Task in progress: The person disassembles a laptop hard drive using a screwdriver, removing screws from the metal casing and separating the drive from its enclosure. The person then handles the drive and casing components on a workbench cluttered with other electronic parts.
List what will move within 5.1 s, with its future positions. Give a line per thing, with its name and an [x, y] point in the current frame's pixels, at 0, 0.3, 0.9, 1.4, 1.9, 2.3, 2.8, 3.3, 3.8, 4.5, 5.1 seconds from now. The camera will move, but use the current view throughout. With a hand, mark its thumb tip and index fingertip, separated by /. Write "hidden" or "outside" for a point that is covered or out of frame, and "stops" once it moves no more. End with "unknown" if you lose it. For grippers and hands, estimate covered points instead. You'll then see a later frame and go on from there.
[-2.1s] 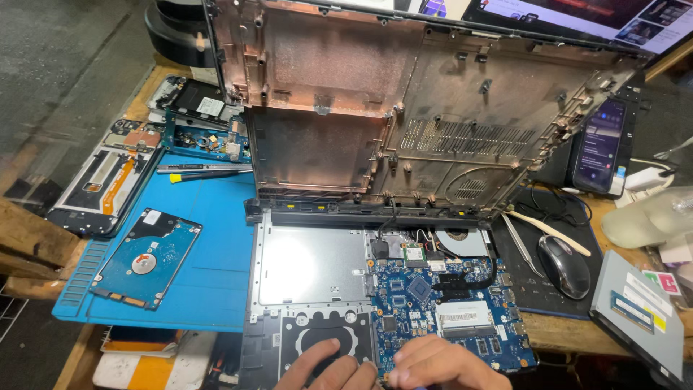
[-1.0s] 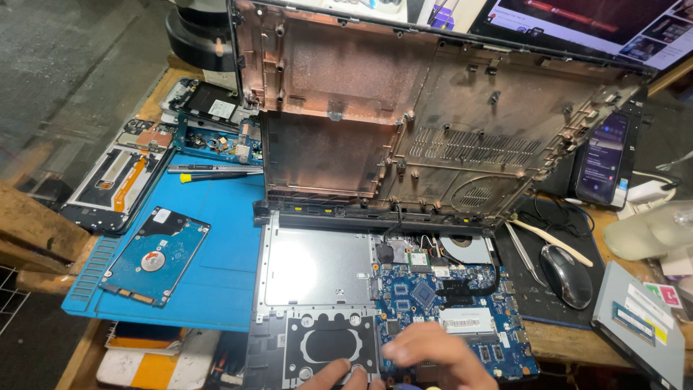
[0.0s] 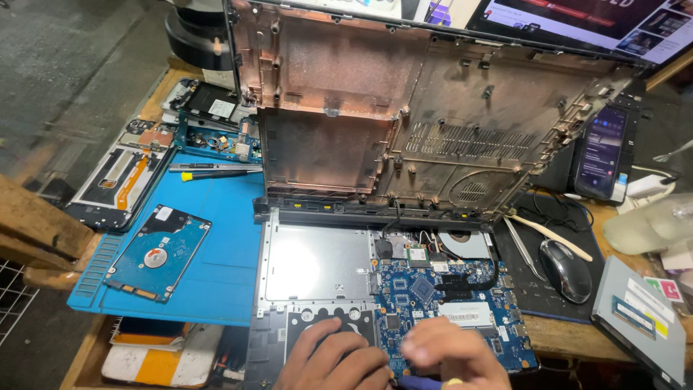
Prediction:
blue screwdriver with yellow cap: [424, 382] [429, 380] [430, 378] [450, 374] [458, 374] [465, 373] [471, 372] [381, 367] [353, 385] [346, 389] outside
left hand: [382, 381]/[382, 368] [388, 381]/[387, 370] [390, 372]/[382, 368] [390, 370]/[381, 366] [368, 346]/[355, 346] [194, 197]/[181, 195] [170, 206]/[172, 206] [258, 377]/[272, 334] outside/[277, 334] outside/[291, 342] outside/[290, 343]
right hand: [448, 373]/[420, 349] [458, 374]/[432, 358] [470, 373]/[451, 353] [484, 376]/[448, 357] [572, 381]/[522, 362] [558, 388]/[515, 362] [543, 370]/[491, 362] [396, 380]/[421, 344] outside/[380, 369] [387, 388]/[373, 366] outside/[339, 371]

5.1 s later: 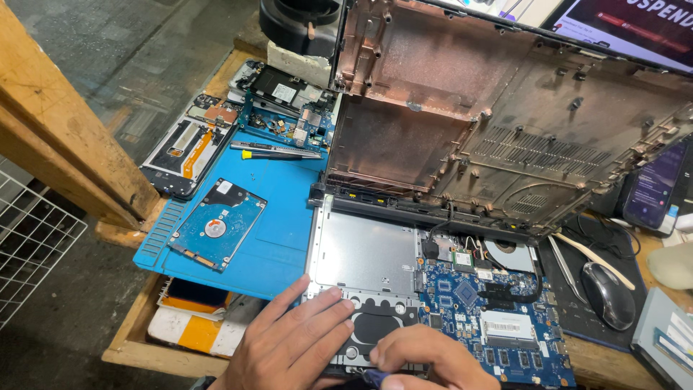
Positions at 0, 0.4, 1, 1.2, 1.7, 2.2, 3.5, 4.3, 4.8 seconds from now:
blue screwdriver with yellow cap: [375, 377] [367, 379] hidden hidden hidden [401, 372] [455, 354] [483, 349] [419, 379]
left hand: [354, 379]/[345, 325] [343, 352]/[342, 325] [346, 373]/[344, 364] [346, 368]/[351, 353] [338, 374]/[353, 364] [350, 371]/[352, 363] [349, 364]/[354, 362] [353, 379]/[354, 375] [356, 373]/[344, 367]
right hand: [390, 378]/[389, 360] [377, 378]/[368, 335] [379, 366]/[383, 357] [373, 360]/[371, 346] [381, 373]/[379, 370] [392, 362]/[380, 351] [520, 346]/[463, 341] [481, 355]/[542, 337] [462, 357]/[419, 360]

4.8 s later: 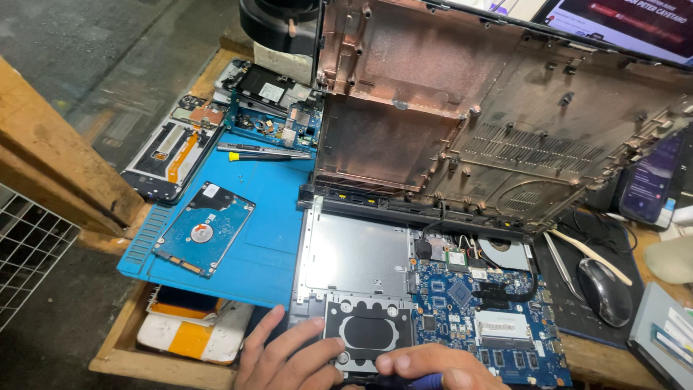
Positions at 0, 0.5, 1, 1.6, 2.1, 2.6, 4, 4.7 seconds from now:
blue screwdriver with yellow cap: [412, 382] [402, 381] [436, 372] [348, 278] [327, 299] [331, 300] [336, 296] [338, 299]
left hand: [347, 379]/[335, 373] [345, 379]/[335, 370] [344, 377]/[332, 367] [220, 230]/[217, 215] [220, 205]/[215, 202] [233, 192]/[228, 196] [308, 313]/[310, 301] [313, 310]/[313, 294]
right hand: [453, 360]/[411, 363] [443, 356]/[402, 363] [437, 375]/[438, 347] [345, 291]/[351, 246] [328, 312]/[324, 286] [337, 287]/[320, 267] [337, 331]/[311, 278] [344, 318]/[317, 285]

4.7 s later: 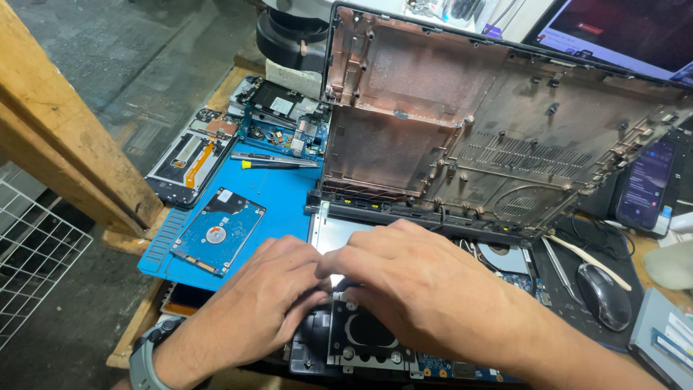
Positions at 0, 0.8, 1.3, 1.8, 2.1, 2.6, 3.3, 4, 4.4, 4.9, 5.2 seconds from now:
blue screwdriver with yellow cap: [344, 285] [454, 287] [520, 341] [507, 340] [507, 338] [438, 361] [443, 372] [556, 375] [517, 368] [438, 319] [427, 312]
hard drive in metal caddy: [371, 328] [371, 328] [371, 328] [371, 328] [371, 331] [372, 330] [370, 327] [368, 298] [366, 303] [323, 300] [322, 302]
left hand: [320, 301]/[321, 287] [327, 292]/[322, 280] [279, 189]/[270, 188] [370, 369]/[364, 282] [374, 371]/[376, 299] [379, 370]/[381, 292] [374, 369]/[374, 289] [338, 270]/[412, 289] [366, 299]/[384, 267] [342, 292]/[354, 252] [335, 289]/[349, 254]
right hand: [350, 303]/[325, 271] [448, 310]/[442, 267] [505, 353]/[521, 329] [502, 348]/[540, 305] [507, 345]/[551, 304] [431, 383]/[441, 330] [437, 382]/[441, 337] [563, 386]/[563, 379] [542, 382]/[515, 369] [445, 334]/[450, 297] [430, 325]/[433, 284]

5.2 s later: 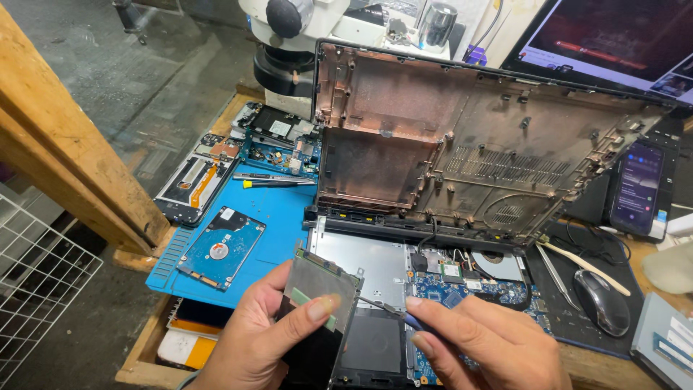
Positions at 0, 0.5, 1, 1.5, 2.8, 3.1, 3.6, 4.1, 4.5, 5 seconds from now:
blue screwdriver with yellow cap: [412, 321] [396, 305] [331, 269] [320, 271] [324, 253] [320, 248] [308, 239] [305, 239] [316, 243] [318, 231]
hard drive in metal caddy: [317, 316] [296, 306] [239, 272] [233, 274] [222, 261] [221, 257] [224, 254] [222, 253] [223, 251] [227, 247]
left hand: [325, 302]/[339, 269] [311, 304]/[288, 231] [260, 274]/[235, 213] [249, 277]/[237, 218] [236, 254]/[227, 196] [236, 251]/[225, 193] [237, 245]/[226, 193] [239, 242]/[228, 193] stops
right hand: [416, 334]/[415, 294] [410, 316]/[394, 297] [344, 262]/[325, 289] [325, 264]/[308, 281] [306, 265]/[304, 244] [300, 257]/[298, 238] [306, 238]/[304, 248] [303, 239]/[296, 249] [302, 258]/[301, 240] [303, 245]/[304, 231]

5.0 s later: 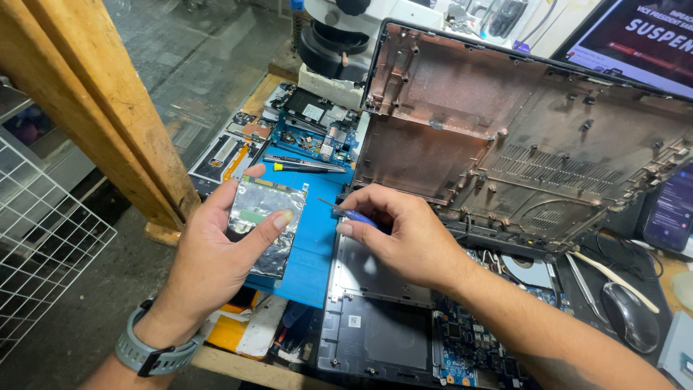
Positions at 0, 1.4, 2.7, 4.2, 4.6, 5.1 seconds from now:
blue screwdriver with yellow cap: [357, 218] [318, 188] [376, 233] [372, 281] [367, 276] [362, 263]
hard drive in metal caddy: [263, 225] [258, 222] [262, 222] [285, 226] [290, 222] [293, 215]
left hand: [283, 217]/[270, 168] [267, 205]/[261, 169] [273, 238]/[265, 183] [302, 247]/[287, 175] [312, 244]/[298, 176] [313, 236]/[281, 160]
right hand: [342, 230]/[341, 217] [301, 191]/[306, 179] [363, 245]/[360, 217] [375, 288]/[368, 288] [382, 298]/[363, 273] [367, 268]/[359, 260]

